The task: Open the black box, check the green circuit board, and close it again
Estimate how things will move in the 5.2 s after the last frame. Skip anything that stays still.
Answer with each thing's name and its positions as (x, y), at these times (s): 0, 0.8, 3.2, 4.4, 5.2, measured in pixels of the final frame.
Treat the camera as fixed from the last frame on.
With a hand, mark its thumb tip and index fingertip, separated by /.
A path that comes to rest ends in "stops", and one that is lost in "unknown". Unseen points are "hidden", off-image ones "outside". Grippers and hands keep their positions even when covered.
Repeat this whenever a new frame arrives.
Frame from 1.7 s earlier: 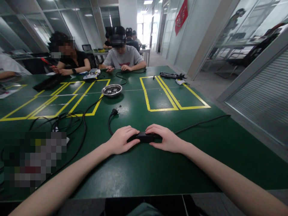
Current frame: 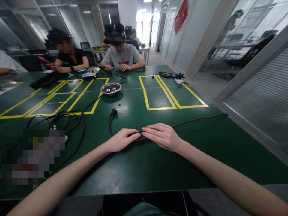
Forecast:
black plastic box lid: (141, 135) (143, 135) (196, 102) hidden (143, 128)
black plastic box base: (142, 140) (142, 138) (193, 109) hidden (151, 148)
green circuit board with black power cord: hidden hidden (194, 107) hidden (150, 136)
left hand: (141, 134)/(139, 141) (142, 140)/(140, 135) (139, 139)/(142, 135) (139, 139)/(141, 137) (141, 139)/(141, 137)
right hand: (150, 137)/(141, 136) (144, 141)/(138, 132) (201, 102)/(198, 102) unknown

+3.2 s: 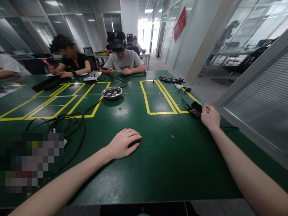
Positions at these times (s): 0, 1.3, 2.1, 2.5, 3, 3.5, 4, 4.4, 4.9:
black plastic box lid: (197, 107) hidden (143, 132) (142, 128) (140, 128) (141, 127) (142, 128) stops
black plastic box base: (194, 113) hidden (153, 154) (150, 154) (146, 150) (148, 152) (148, 153) (147, 149) (148, 150)
green circuit board with black power cord: (194, 112) hidden (151, 141) (148, 139) (146, 137) stops
left hand: (139, 144)/(143, 140) (140, 144)/(142, 142) (141, 144)/(142, 142) (139, 141)/(142, 136) (137, 139)/(140, 135) (139, 140)/(141, 136) (138, 139)/(140, 135) stops

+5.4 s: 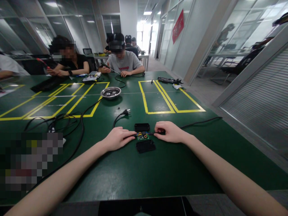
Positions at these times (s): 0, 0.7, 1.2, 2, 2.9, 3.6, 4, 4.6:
black plastic box lid: (142, 127) (142, 127) (142, 127) (142, 127) (143, 129) (142, 132) (144, 137) (144, 138)
green circuit board with black power cord: (143, 136) (147, 147) (144, 142) (143, 141) (143, 141) (143, 141) hidden hidden
left hand: (135, 137)/(137, 134) (134, 142)/(127, 149) (134, 140)/(130, 144) (136, 135)/(136, 137) (144, 149)/(141, 134) (141, 146)/(142, 128) (142, 144)/(143, 134) (142, 143)/(141, 137)
right hand: (156, 135)/(159, 135) (155, 137)/(164, 139) (151, 137)/(158, 143) (148, 133)/(146, 133) (147, 131)/(147, 126) (147, 134)/(144, 132) (146, 142)/(144, 136) (146, 144)/(142, 138)

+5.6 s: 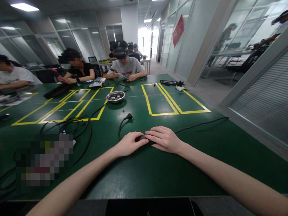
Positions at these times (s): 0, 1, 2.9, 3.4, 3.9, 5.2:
black plastic box lid: (143, 138) (148, 140) (196, 108) (199, 109) (201, 109) (190, 111)
black plastic box base: (147, 143) (148, 143) (196, 111) (195, 114) (194, 117) (183, 116)
green circuit board with black power cord: hidden hidden hidden hidden (194, 114) (187, 113)
left hand: (148, 141)/(146, 141) (148, 145)/(146, 141) (142, 142)/(146, 133) (142, 142)/(145, 137) (141, 142)/(144, 139) (142, 142)/(146, 139)
right hand: (149, 145)/(144, 137) (148, 147)/(150, 142) (191, 109)/(199, 105) unknown

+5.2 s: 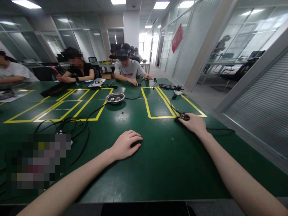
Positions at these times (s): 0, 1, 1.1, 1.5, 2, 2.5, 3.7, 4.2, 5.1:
black plastic box lid: (187, 115) (143, 132) (142, 132) (143, 130) stops
black plastic box base: (181, 119) (148, 153) (148, 153) (149, 150) (146, 146) (146, 145) stops
green circuit board with black power cord: (184, 117) (147, 143) (146, 141) (145, 138) (144, 137) (145, 136) (145, 142) stops
left hand: (140, 145)/(144, 142) (140, 141)/(141, 141) (140, 139)/(140, 139) (138, 138)/(139, 136) (138, 137)/(139, 135) (139, 136)/(139, 135) (137, 142)/(139, 142) (139, 149)/(137, 145) (139, 147)/(137, 144)
right hand: (175, 120)/(178, 117) (143, 151)/(143, 134) (142, 152)/(142, 134) (146, 144)/(144, 131) (148, 154)/(143, 143) (154, 136)/(151, 135) (157, 143)/(155, 143) (155, 147)/(155, 145) (155, 142)/(152, 145)

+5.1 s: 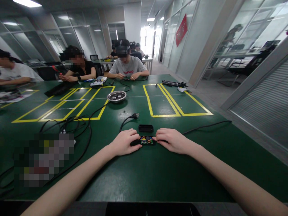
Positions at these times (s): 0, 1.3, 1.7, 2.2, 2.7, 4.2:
black plastic box lid: (146, 128) (147, 136) (148, 140) (147, 140) (150, 141) (141, 139)
left hand: (141, 145)/(139, 142) (143, 147)/(145, 134) (143, 147)/(143, 139) (145, 144)/(142, 140) (147, 146)/(144, 141) (145, 143)/(146, 136)
right hand: (157, 141)/(155, 144) (153, 138)/(147, 135) (153, 145)/(149, 141) (151, 146)/(143, 137) (147, 147)/(147, 140) (149, 145)/(141, 136)

